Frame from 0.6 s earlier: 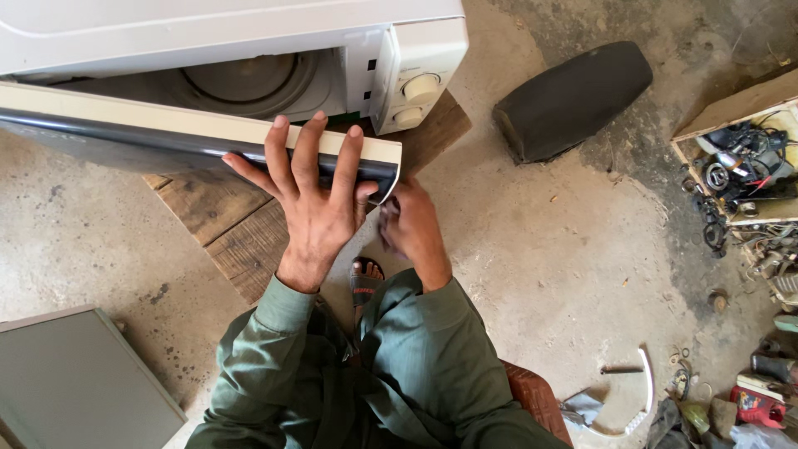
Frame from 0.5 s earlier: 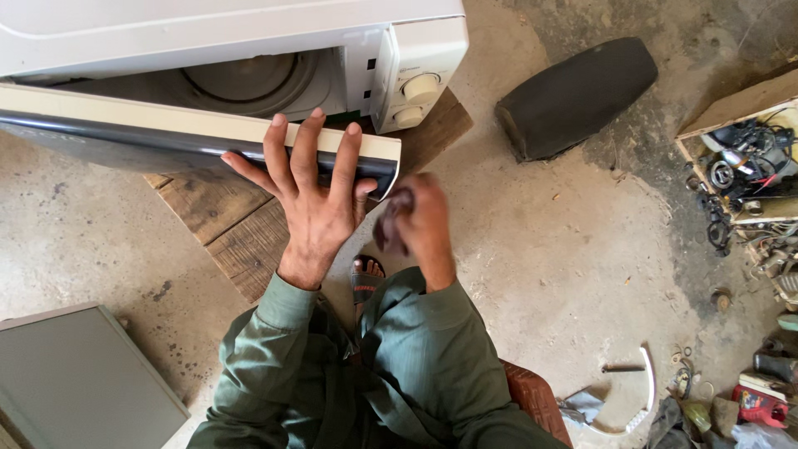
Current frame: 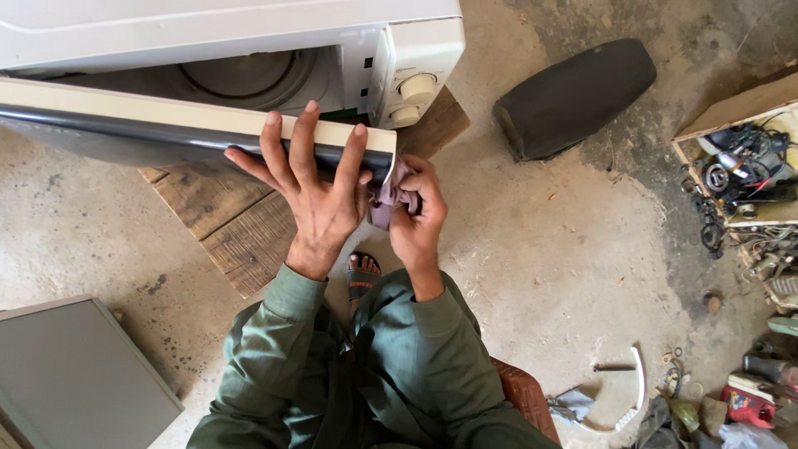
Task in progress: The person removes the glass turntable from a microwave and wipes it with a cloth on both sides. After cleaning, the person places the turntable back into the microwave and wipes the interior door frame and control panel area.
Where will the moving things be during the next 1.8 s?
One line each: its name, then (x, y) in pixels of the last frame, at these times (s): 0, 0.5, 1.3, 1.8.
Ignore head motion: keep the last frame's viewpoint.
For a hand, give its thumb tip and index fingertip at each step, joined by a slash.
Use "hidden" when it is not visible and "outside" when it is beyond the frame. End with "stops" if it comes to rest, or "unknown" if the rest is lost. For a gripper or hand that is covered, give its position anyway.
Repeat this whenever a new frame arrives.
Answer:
mauve cleaning cloth: (393, 200) (394, 227) (383, 184) (418, 157)
left hand: (375, 169)/(365, 128) (373, 162)/(342, 117) (347, 139)/(335, 109) (335, 136)/(336, 110)
right hand: (396, 194)/(401, 186) (410, 194)/(402, 189) (386, 160)/(453, 119) (456, 163)/(473, 140)

